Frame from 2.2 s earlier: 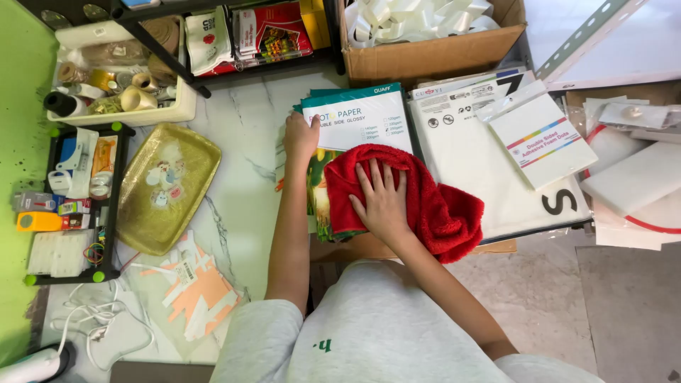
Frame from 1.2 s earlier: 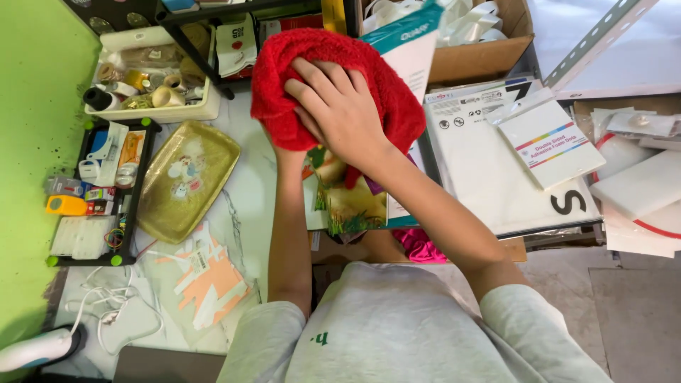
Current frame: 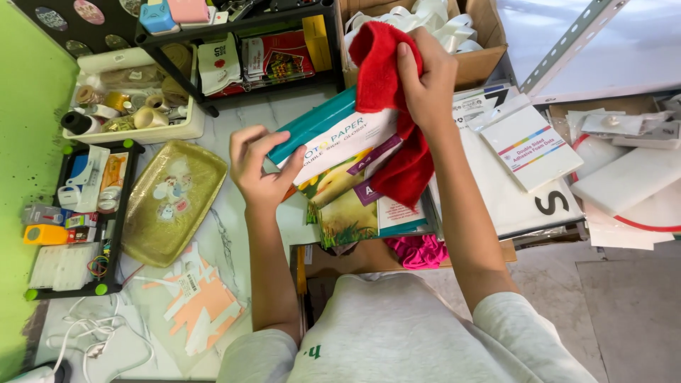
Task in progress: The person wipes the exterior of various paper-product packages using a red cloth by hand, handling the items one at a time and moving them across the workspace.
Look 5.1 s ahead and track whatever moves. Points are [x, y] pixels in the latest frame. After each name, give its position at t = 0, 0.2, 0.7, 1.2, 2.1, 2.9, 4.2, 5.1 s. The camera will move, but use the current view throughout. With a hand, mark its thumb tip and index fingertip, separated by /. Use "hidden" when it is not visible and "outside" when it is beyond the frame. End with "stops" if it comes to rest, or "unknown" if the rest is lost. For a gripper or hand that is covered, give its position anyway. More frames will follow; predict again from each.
red cloth: [392, 101] [391, 98] [393, 131] [344, 144] [366, 161] [374, 174] [295, 216] [306, 169]
teal and white photo paper pack: [346, 147] [339, 145] [326, 136] [344, 124] [329, 157] [320, 137] [251, 194] [245, 205]
left hand: [300, 146]/[281, 136] [296, 151]/[257, 156] [269, 100]/[256, 111] [281, 117]/[292, 93] [281, 172]/[269, 144] [248, 140]/[255, 122] [210, 230]/[205, 226] [267, 203]/[264, 196]
right hand: [401, 47]/[413, 56] [415, 47]/[409, 57] [389, 120]/[417, 96] [311, 146]/[296, 100] [322, 130]/[323, 105] [360, 180]/[344, 154] [282, 182]/[282, 174] [315, 139]/[315, 127]

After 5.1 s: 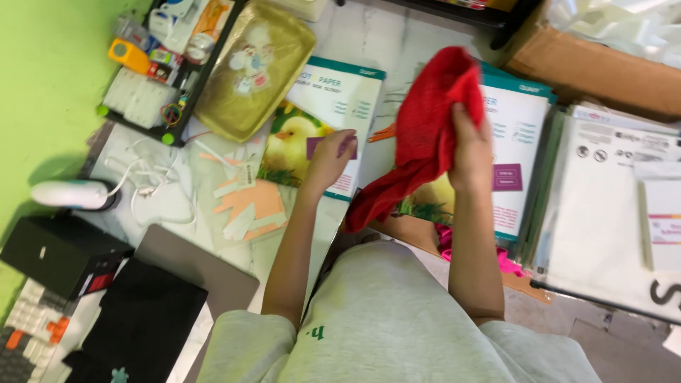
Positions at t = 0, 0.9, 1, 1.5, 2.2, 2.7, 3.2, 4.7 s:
red cloth: [426, 133] [490, 148] [489, 131] [486, 117] [508, 132] [515, 145] [483, 194] [551, 122]
teal and white photo paper pack: [481, 151] [481, 151] [481, 151] [481, 151] [481, 151] [481, 151] [481, 151] [481, 128]
left hand: [355, 143]/[353, 132] [407, 86]/[423, 86] [412, 93]/[420, 87] [400, 95]/[414, 84] [458, 118]/[448, 94] [453, 111]/[440, 86] [412, 91]/[433, 81] [442, 48]/[442, 47]
right hand: [459, 106]/[463, 87] [429, 135]/[435, 104] [428, 116]/[439, 83] [426, 105]/[449, 67] [464, 109]/[493, 77] [487, 120]/[527, 96] [422, 183]/[458, 146] [537, 83]/[633, 52]

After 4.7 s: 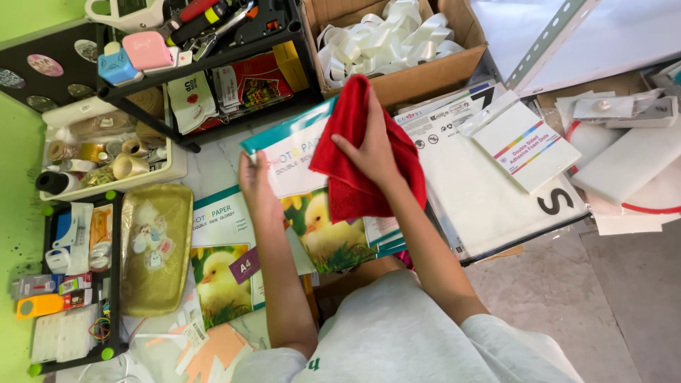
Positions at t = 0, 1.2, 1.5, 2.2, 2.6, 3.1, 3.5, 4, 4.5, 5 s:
red cloth: [364, 154] [344, 178] [370, 168] [374, 201] [384, 217] [361, 222] [355, 229] [354, 224] [409, 144] [351, 182]
teal and white photo paper pack: [325, 186] [300, 221] [304, 212] [287, 204] [275, 177] [259, 218] [245, 243] [233, 245] stops
left hand: [262, 152]/[264, 150] [262, 222]/[248, 202] [263, 223]/[251, 202] [250, 205]/[246, 186] [231, 200]/[237, 175] [236, 261]/[236, 267] [219, 290]/[203, 289] [245, 241]/[239, 236] [313, 180]/[304, 176] [275, 187]/[290, 170]
right hand: [335, 137]/[370, 89] [286, 177]/[283, 156] [333, 155]/[341, 131] [350, 229]/[335, 196] [359, 223]/[358, 204] [301, 210]/[300, 205] [280, 242]/[293, 231] [291, 215]/[288, 205] [467, 138]/[426, 111] [309, 196]/[300, 174]

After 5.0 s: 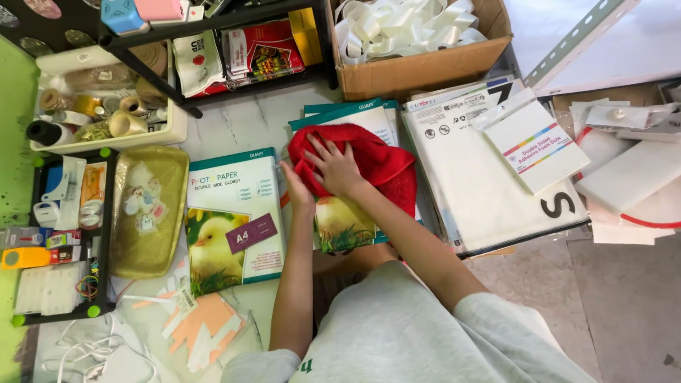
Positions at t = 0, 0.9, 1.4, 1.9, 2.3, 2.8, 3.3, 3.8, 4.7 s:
red cloth: [356, 165] [352, 166] [338, 142] [364, 137] [376, 148] [366, 142] [381, 163] [387, 202] [360, 147]
left hand: [278, 163]/[294, 147] [269, 167]/[281, 144] [288, 158]/[269, 148] [303, 156]/[297, 145] [298, 156]/[297, 145] [302, 157]/[302, 147] [306, 156]/[304, 147] [299, 165]/[300, 150] [300, 148]/[290, 138]
right hand: [312, 175]/[304, 152] [312, 188]/[305, 162] [289, 146]/[288, 117] [336, 125]/[343, 101] [346, 151]/[361, 123] [340, 135]/[353, 107] [349, 162]/[363, 134] [350, 221]/[359, 185] [331, 137]/[336, 110]

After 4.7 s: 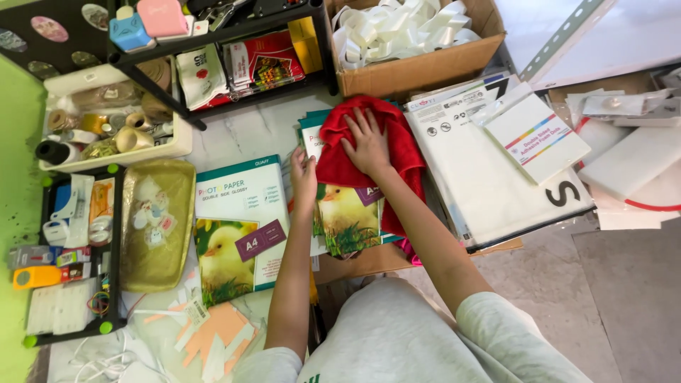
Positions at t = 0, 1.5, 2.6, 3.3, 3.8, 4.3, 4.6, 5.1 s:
red cloth: [370, 151] [410, 122] [359, 188] [370, 164] [375, 181] [391, 152] [366, 187] [393, 173]
teal and white photo paper pack: [353, 186] [336, 173] [309, 238] [328, 213] [338, 202] [319, 198] [320, 180] [322, 184]
left hand: [312, 155]/[301, 145] [286, 165]/[281, 141] [273, 206]/[275, 166] [277, 188]/[295, 174] [311, 178]/[315, 160] [275, 188]/[283, 154] [280, 161]/[285, 140] [277, 157]/[278, 130]
right hand: [342, 142]/[346, 115] [410, 111]/[418, 88] [313, 180]/[312, 157] [341, 148]/[334, 139] [344, 198]/[343, 159] [431, 150]/[402, 145] [346, 208]/[299, 175] [359, 187]/[357, 159]

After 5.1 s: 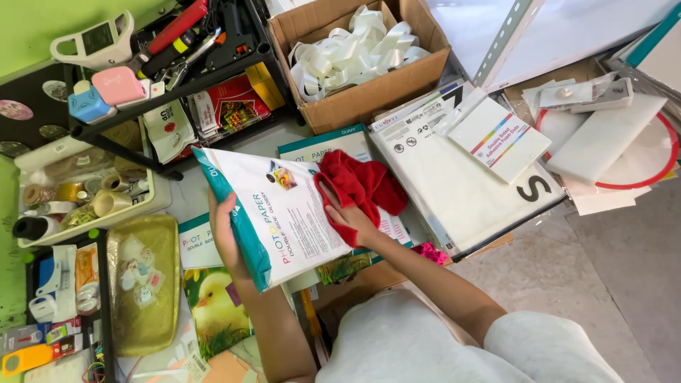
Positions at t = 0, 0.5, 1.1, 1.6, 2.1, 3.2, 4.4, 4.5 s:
red cloth: [358, 189] [346, 162] [353, 188] [360, 197] stops
teal and white photo paper pack: [279, 215] [271, 211] [278, 206] [278, 203] [278, 216] [250, 274] [238, 266] [237, 272]
yellow-green tray: [144, 284] [144, 284] [144, 284] [144, 284] [144, 284] [144, 284] [128, 298] [131, 304]
left hand: [230, 197]/[230, 170] [221, 201]/[221, 170] [243, 181]/[234, 151] [249, 177]/[233, 147] [233, 209]/[218, 185] [207, 313]/[208, 309] [180, 307]/[174, 299] [181, 313]/[175, 300]
right hand: [327, 209]/[320, 182] [313, 184]/[306, 172] [329, 215]/[326, 195] [317, 254]/[301, 219] [331, 239]/[329, 211] [284, 262]/[271, 234] [278, 263]/[275, 231] [270, 264]/[263, 234]

